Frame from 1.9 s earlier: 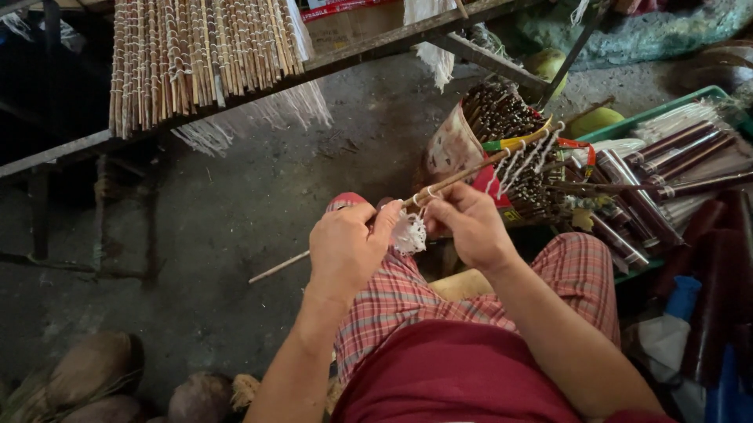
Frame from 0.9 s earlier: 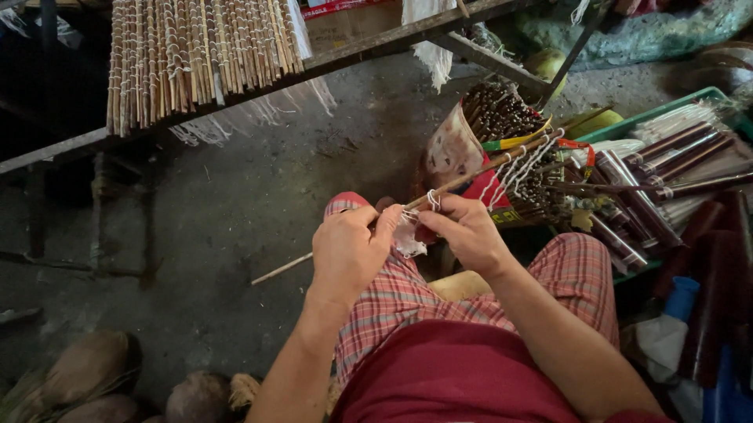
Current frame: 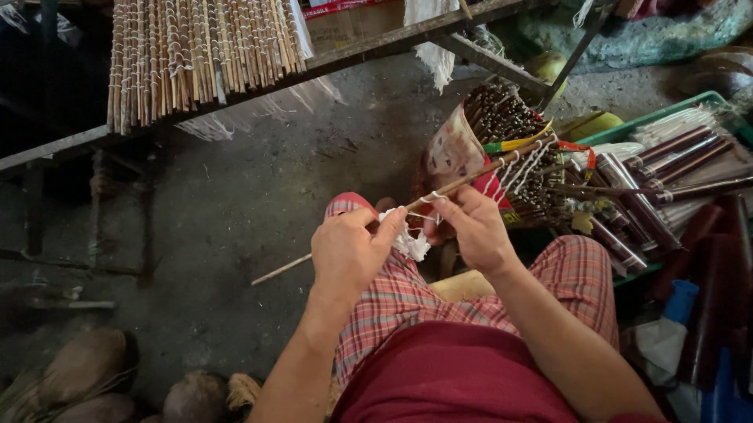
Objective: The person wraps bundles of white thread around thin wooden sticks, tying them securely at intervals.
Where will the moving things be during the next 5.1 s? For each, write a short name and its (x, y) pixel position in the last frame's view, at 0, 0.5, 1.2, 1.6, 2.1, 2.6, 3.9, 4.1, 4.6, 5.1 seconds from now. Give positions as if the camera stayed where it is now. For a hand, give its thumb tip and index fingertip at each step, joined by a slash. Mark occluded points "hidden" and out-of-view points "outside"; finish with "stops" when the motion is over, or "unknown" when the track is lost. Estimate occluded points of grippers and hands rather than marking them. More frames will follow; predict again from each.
thin wooden stick with white thread loops: (434, 195) (436, 196) (427, 195) (421, 197) (455, 199) (445, 193) (415, 182) (413, 185) (412, 188) (418, 183)
bundle of white threads: (408, 239) (406, 237) (409, 235) (413, 233) (428, 242) (424, 242) (393, 225) stops
left hand: (405, 216)/(378, 235) (404, 215)/(380, 237) (398, 216)/(372, 233) (401, 213)/(374, 235) (417, 216)/(388, 236) (408, 215)/(377, 238) (393, 199)/(368, 218) (394, 202)/(372, 221) stops
right hand: (436, 198)/(429, 202) (415, 217)/(415, 217) (439, 197)/(437, 208) (451, 181)/(447, 196) (487, 209)/(481, 223) (508, 191)/(503, 197) (448, 203)/(446, 184) (431, 211)/(431, 174) (452, 193)/(458, 158) (436, 216)/(445, 218)

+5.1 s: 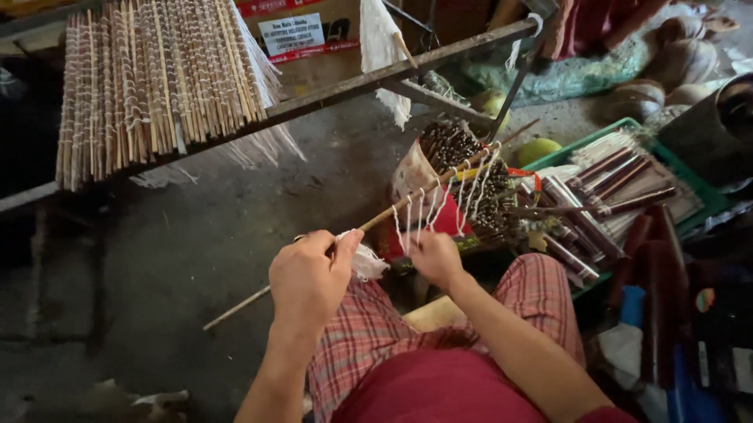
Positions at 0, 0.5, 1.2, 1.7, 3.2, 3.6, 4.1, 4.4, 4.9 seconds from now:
thin wooden stick with white thread loops: (384, 216) (383, 216) (447, 191) (444, 193) (444, 196) (449, 197) (449, 198) (441, 197) (437, 201)
left hand: (359, 240)/(337, 257) (358, 233)/(340, 225) (360, 248)/(337, 272) (361, 251)/(347, 268) (365, 249)/(342, 273) (370, 252)/(345, 276) (369, 252)/(345, 277) (364, 248)/(345, 272) (375, 250)/(346, 272)
right hand: (405, 245)/(414, 246) (395, 279)/(394, 278) (387, 219)/(386, 229) (382, 251)/(379, 248) (416, 218)/(408, 224) (383, 246)/(385, 242) (380, 259)/(379, 253) (386, 254)/(386, 250) (375, 261)/(374, 261)

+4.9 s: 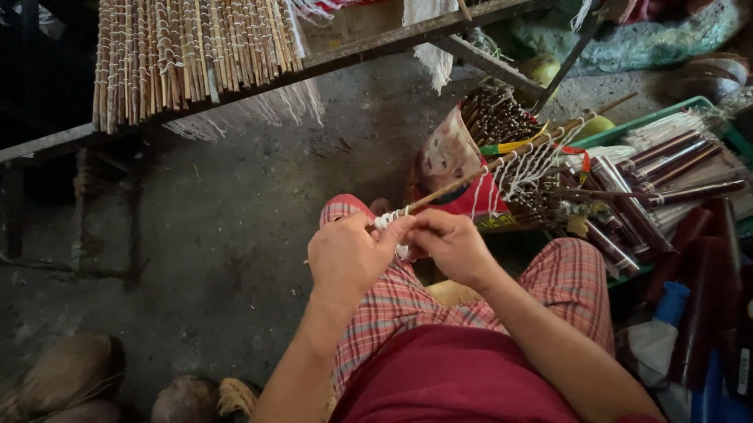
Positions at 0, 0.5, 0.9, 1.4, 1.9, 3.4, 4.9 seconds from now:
bundle of white threads: (397, 226) (404, 232) (398, 239) (403, 240) stops
left hand: (405, 221)/(372, 241) (393, 228)/(369, 238) (394, 225)/(374, 237) (395, 224)/(373, 242) (394, 222)/(372, 240) (384, 229)/(369, 241) (391, 225)/(370, 240)
right hand: (403, 233)/(402, 233) (447, 197)/(440, 205) (408, 229)/(405, 226) (423, 216)/(421, 217) (424, 217)/(423, 221) (435, 209)/(426, 213) (460, 195)/(451, 202)

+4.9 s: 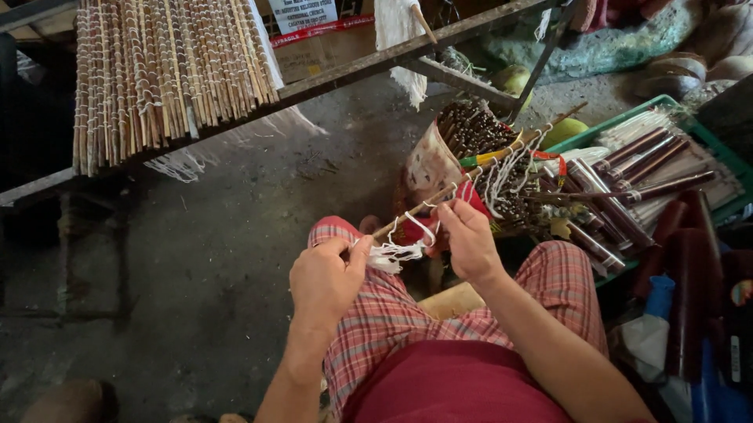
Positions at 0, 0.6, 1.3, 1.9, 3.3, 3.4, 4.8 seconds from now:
thin wooden stick with white thread loops: (449, 189) (449, 183) (450, 187) (461, 192) (446, 210) (444, 213) (431, 214)
left hand: (374, 243)/(356, 260) (371, 241)/(354, 260) (371, 241)/(353, 256) (378, 244)/(357, 263) (404, 243)/(365, 242) (409, 242)/(364, 252) (394, 243)/(360, 264)
right hand: (441, 208)/(432, 216) (425, 216)/(423, 225) (435, 211)/(428, 217) (441, 217)/(434, 222) (422, 237)/(419, 243) (421, 241)/(418, 245) (421, 226)/(420, 232)

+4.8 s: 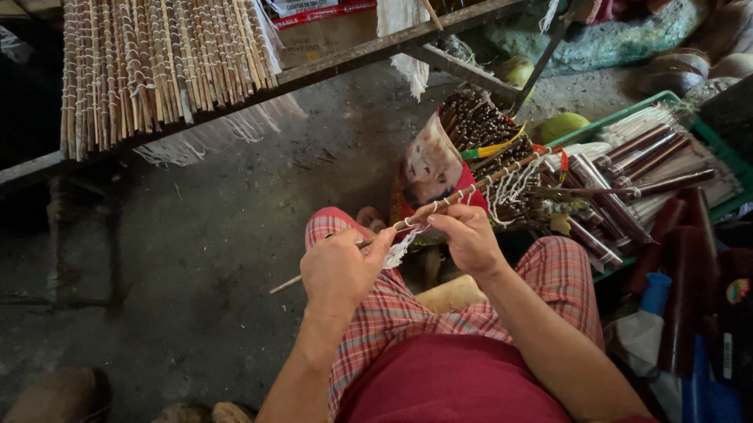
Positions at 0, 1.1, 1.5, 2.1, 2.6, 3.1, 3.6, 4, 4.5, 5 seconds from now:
right hand: (423, 219)/(421, 225) (419, 224)/(417, 216) (407, 232)/(405, 233) (415, 221)/(410, 226) (403, 238)/(396, 239) (396, 244)/(389, 237) (406, 231)/(406, 228) (413, 218)/(410, 222) (412, 217)/(409, 224) (416, 215)/(414, 220)

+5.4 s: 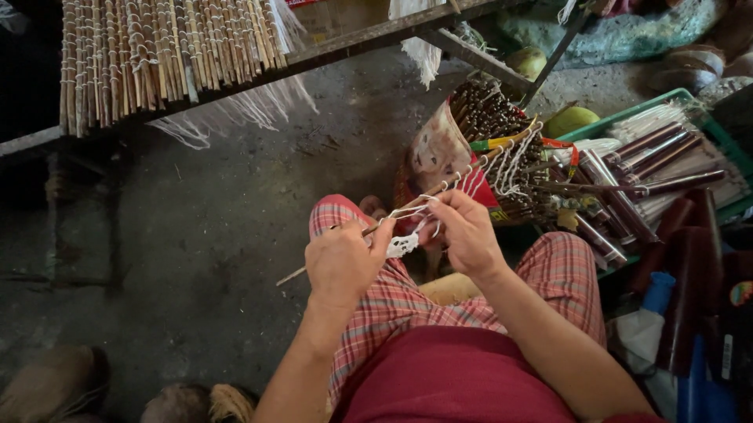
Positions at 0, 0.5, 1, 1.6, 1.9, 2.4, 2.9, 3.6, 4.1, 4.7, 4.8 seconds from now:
thin wooden stick with white thread loops: (428, 194) (431, 204) (444, 204) (441, 204) (439, 203) (444, 202) (456, 186) (453, 143) (460, 130) (481, 162) (486, 156)
bundle of white threads: (401, 244) (396, 247) (398, 243) (405, 256) (405, 244) (407, 250) (411, 250) (386, 228) (385, 211) (400, 233) (405, 229)
left hand: (396, 226)/(360, 245) (391, 226)/(368, 240) (389, 229)/(377, 211) (396, 229)/(375, 214) (390, 231)/(375, 215) (395, 229)/(383, 217) (397, 227)/(373, 254) (369, 201)/(337, 221) (378, 191)/(348, 206) (370, 221)/(356, 232) (374, 218)/(345, 250)
right hand: (433, 203)/(429, 207) (427, 198)/(422, 209) (439, 229)/(425, 240) (448, 221)/(441, 230) (443, 219)/(437, 225) (447, 220)/(438, 231) (460, 208)/(450, 213) (448, 226)/(448, 236) (444, 218)/(441, 229) (422, 189)/(411, 204) (426, 187)/(418, 202)

